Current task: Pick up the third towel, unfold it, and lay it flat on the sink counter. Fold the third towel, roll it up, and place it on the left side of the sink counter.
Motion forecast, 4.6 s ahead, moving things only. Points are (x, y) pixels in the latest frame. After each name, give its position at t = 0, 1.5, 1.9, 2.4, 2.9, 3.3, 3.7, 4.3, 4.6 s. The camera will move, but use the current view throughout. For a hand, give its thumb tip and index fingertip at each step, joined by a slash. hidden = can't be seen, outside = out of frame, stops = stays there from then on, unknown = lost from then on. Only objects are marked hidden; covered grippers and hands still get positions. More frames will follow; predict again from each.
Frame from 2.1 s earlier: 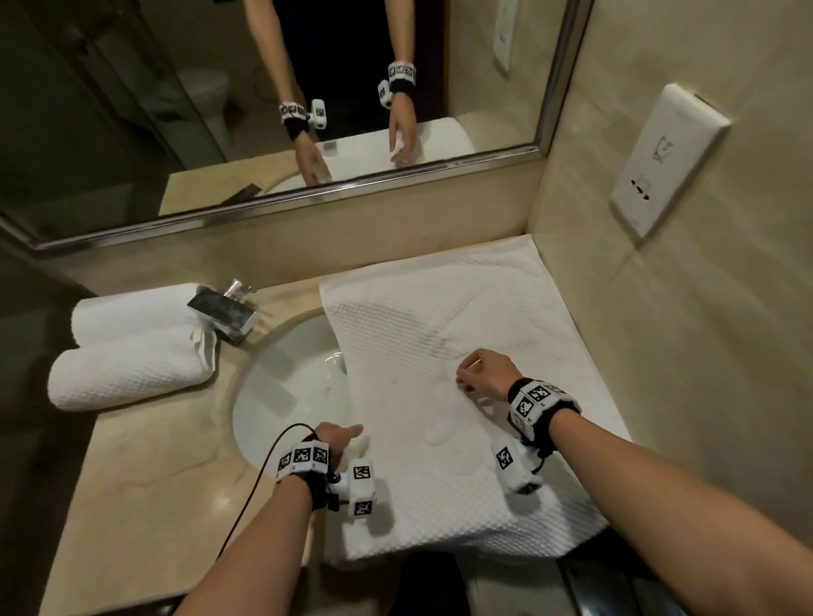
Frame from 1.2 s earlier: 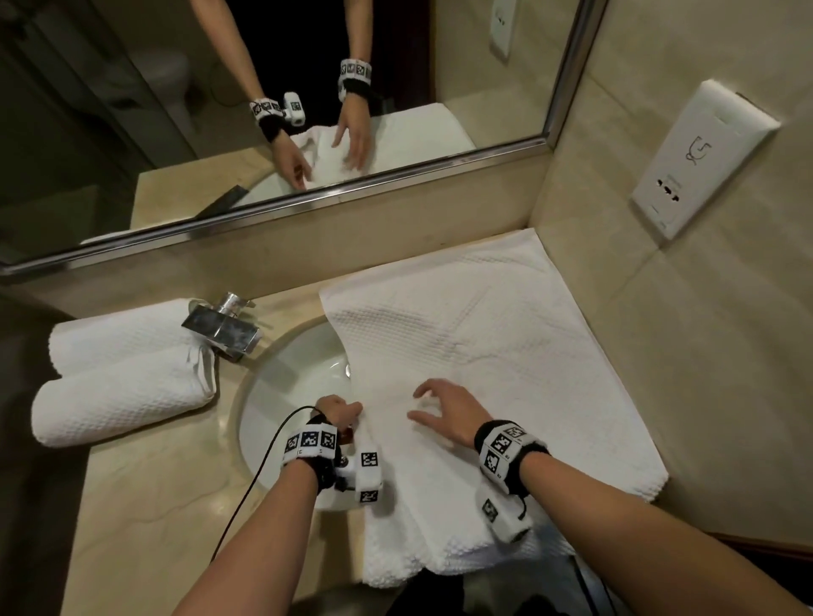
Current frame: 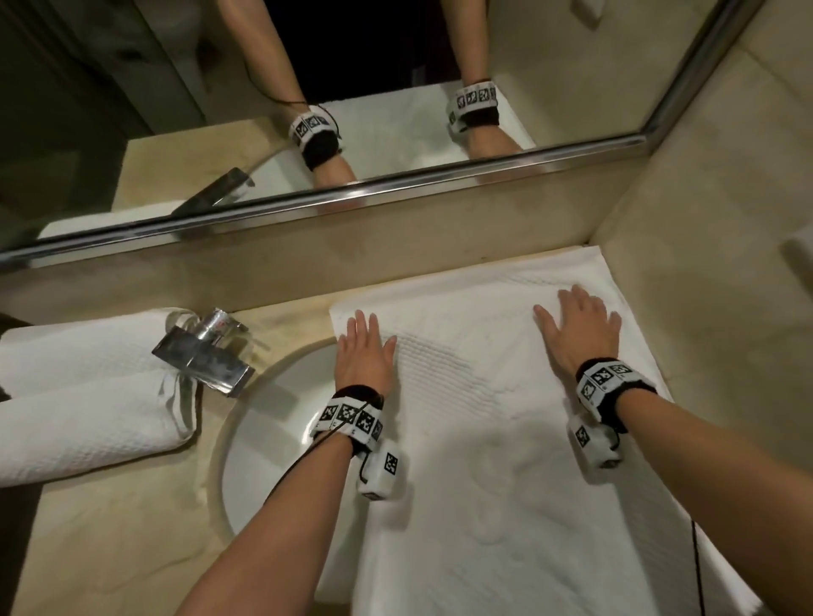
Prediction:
white textured towel: (508, 438) (563, 539) (561, 551) (609, 613) (593, 548) (604, 469) (588, 442) (537, 403) (538, 394)
left hand: (390, 336)/(371, 314) outside outside outside (481, 591)/(488, 615) (600, 482)/(598, 480) (580, 436)/(568, 427) (479, 336)/(446, 350) (458, 334)/(432, 332)
right hand: (541, 310)/(566, 292) outside outside outside outside (685, 603)/(680, 566) (675, 533)/(699, 497) (542, 415)/(543, 390) (542, 396)/(547, 394)

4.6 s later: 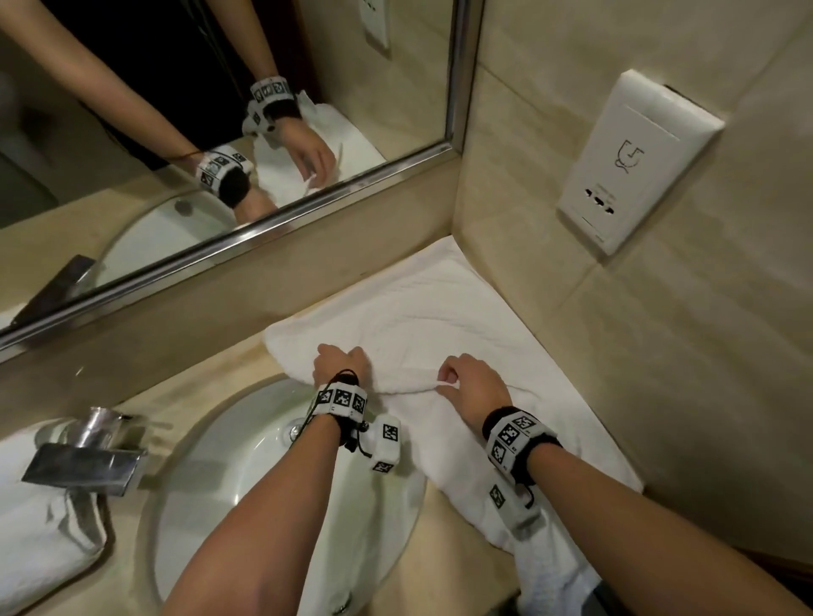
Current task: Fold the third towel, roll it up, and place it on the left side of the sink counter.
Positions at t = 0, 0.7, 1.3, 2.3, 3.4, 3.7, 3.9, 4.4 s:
white textured towel: (438, 381) (478, 395) (479, 408) (468, 404) (471, 423) (481, 431) (491, 443) (529, 504)
left hand: (353, 352)/(331, 357) (474, 268)/(475, 262) (390, 358)/(386, 363) (371, 344)/(360, 339) (419, 429)/(407, 431) (467, 493)/(435, 497) (508, 541)/(493, 585) outside
right hand: (439, 383)/(442, 380) (514, 337)/(522, 337) (513, 403)/(527, 378) (449, 291)/(476, 280) (526, 402)/(535, 384) (570, 470)/(598, 443) (583, 517)/(608, 485) (615, 573)/(605, 554)

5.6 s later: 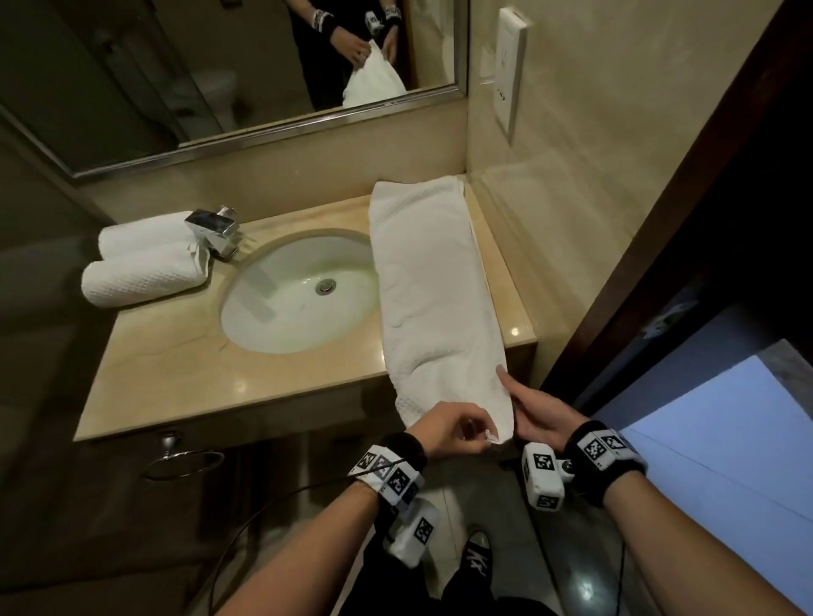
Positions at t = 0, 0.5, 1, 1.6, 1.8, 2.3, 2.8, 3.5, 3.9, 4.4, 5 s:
white textured towel: (436, 305) (440, 318) (433, 328) (419, 342) (419, 350) (408, 327) (404, 327) (402, 328) (409, 327) (407, 327) (413, 336)
left hand: (487, 443)/(492, 435) (431, 400)/(418, 414) (406, 413)/(384, 410) (364, 461)/(370, 459) (376, 486)/(381, 484) (462, 415)/(457, 395) (452, 404)/(446, 400) (467, 411)/(465, 396) (422, 458)/(412, 436) (360, 419)/(358, 414) (352, 406)/(357, 407)
right hand: (498, 372)/(473, 386) (492, 386)/(480, 377) (493, 398)/(488, 389) (508, 411)/(498, 404) (504, 417)/(494, 408) (463, 402)/(486, 383) (472, 398)/(469, 396) (475, 381)/(464, 389) (481, 368)/(478, 365) (517, 392)/(513, 385) (513, 395)/(517, 386)

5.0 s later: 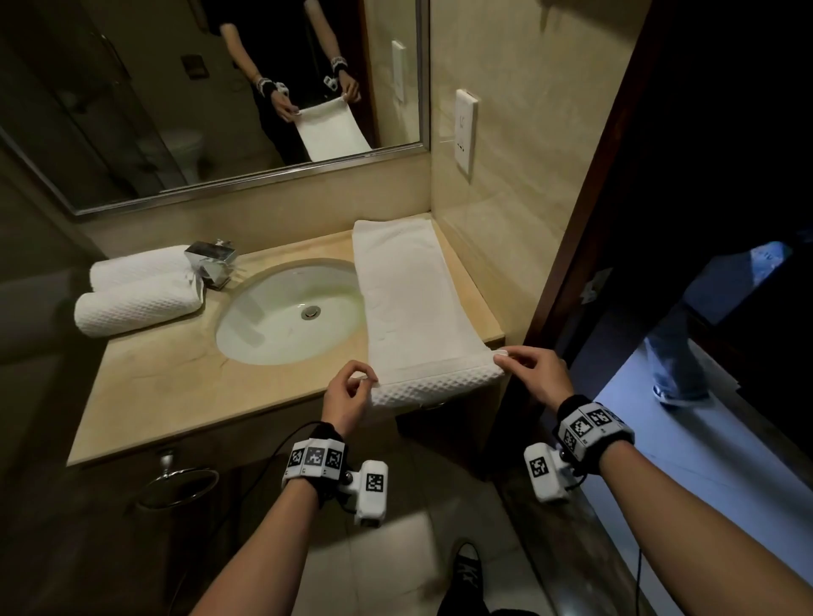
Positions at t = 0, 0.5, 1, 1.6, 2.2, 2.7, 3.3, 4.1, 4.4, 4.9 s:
white textured towel: (414, 320) (412, 312) (415, 305) (423, 300) (420, 296) (414, 296) stops
left hand: (367, 383)/(373, 381) (385, 394)/(377, 381) (380, 385)/(374, 380) (373, 348)/(379, 356) (385, 368)/(380, 360) (377, 338)/(380, 343) (379, 336)/(379, 353) (382, 336)/(373, 358) (378, 339)/(362, 351) (379, 337)/(379, 332)
right hand: (496, 359)/(498, 355) (483, 354)/(479, 358) (484, 375)/(484, 363) (482, 348)/(475, 344) (478, 349)/(481, 349) (482, 325)/(472, 332) (468, 352)/(473, 339) (467, 327)/(470, 328) (450, 330)/(460, 324) (463, 354)/(458, 331)

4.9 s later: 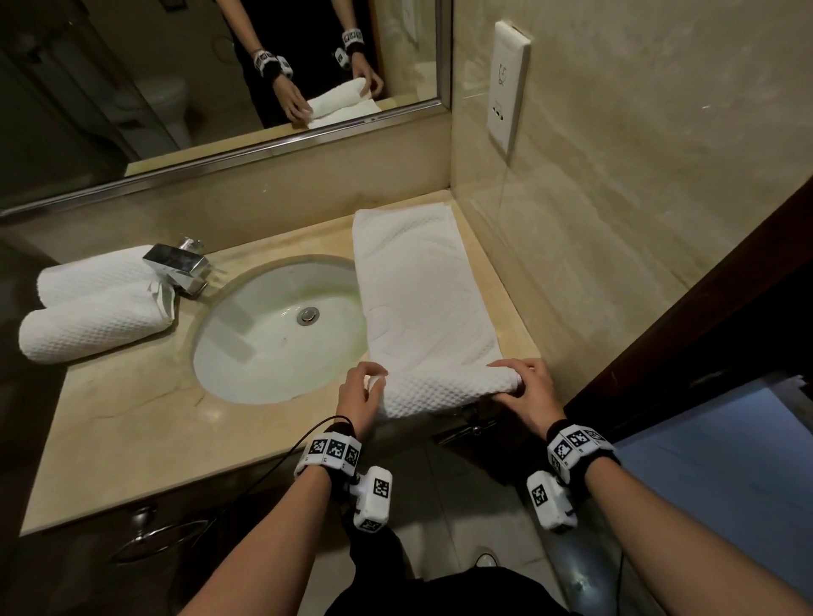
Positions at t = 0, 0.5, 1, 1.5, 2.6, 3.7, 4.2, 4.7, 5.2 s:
white textured towel: (424, 320) (423, 320) (421, 321) (423, 334) (423, 346) (421, 359) (432, 364) (442, 360) (443, 359)
left hand: (386, 379)/(385, 373) (389, 407)/(379, 372) (374, 364)/(357, 373) (366, 362)/(353, 371) (367, 350)/(360, 363) (372, 366)/(357, 354) (402, 409)/(378, 361) (398, 360)/(394, 352) (404, 378)/(387, 347)
right hand: (493, 400)/(488, 371) (484, 364)/(495, 364) (473, 397)/(481, 347) (475, 367)/(489, 387) (481, 356)/(491, 356) (463, 348)/(483, 350) (473, 367)/(484, 361) (482, 353)/(500, 344) (490, 404)/(489, 359)

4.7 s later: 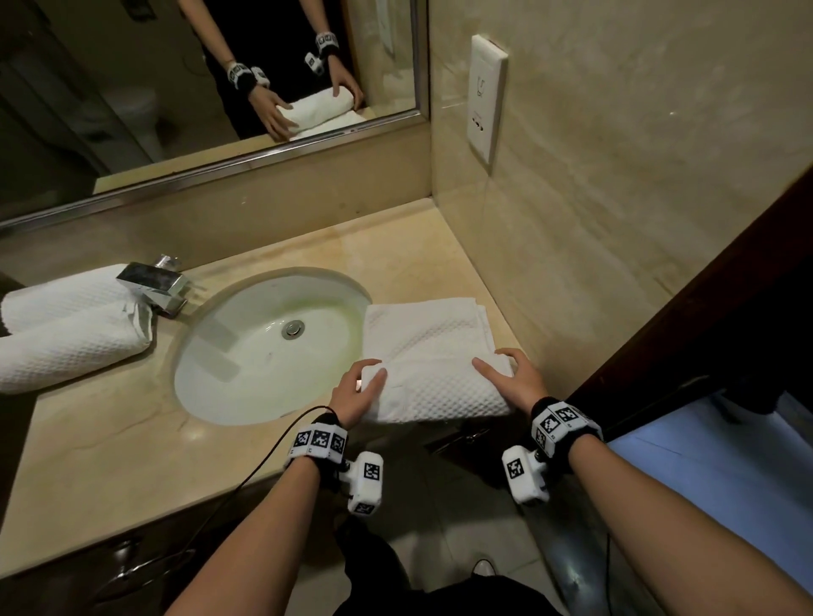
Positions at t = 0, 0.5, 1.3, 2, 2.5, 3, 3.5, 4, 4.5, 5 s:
white textured towel: (433, 371) (433, 370) (435, 366) (430, 376) (428, 375) (380, 369) (213, 413) (97, 422) (62, 391) (48, 387)
left hand: (388, 373)/(384, 364) (396, 391)/(377, 360) (397, 378)/(361, 343) (383, 347)/(356, 361) (381, 359)/(378, 374) (323, 353)/(332, 371) (128, 413)/(158, 422) (15, 426)/(49, 441) outside outside/(9, 400)
right hand: (472, 361)/(489, 351) (483, 413)/(479, 368) (471, 403)/(509, 341) (474, 347)/(499, 377) (471, 345)/(475, 370) (430, 333)/(431, 350) (260, 353)/(264, 368) (133, 373)/(153, 390) (87, 347)/(131, 349) (89, 350)/(137, 364)

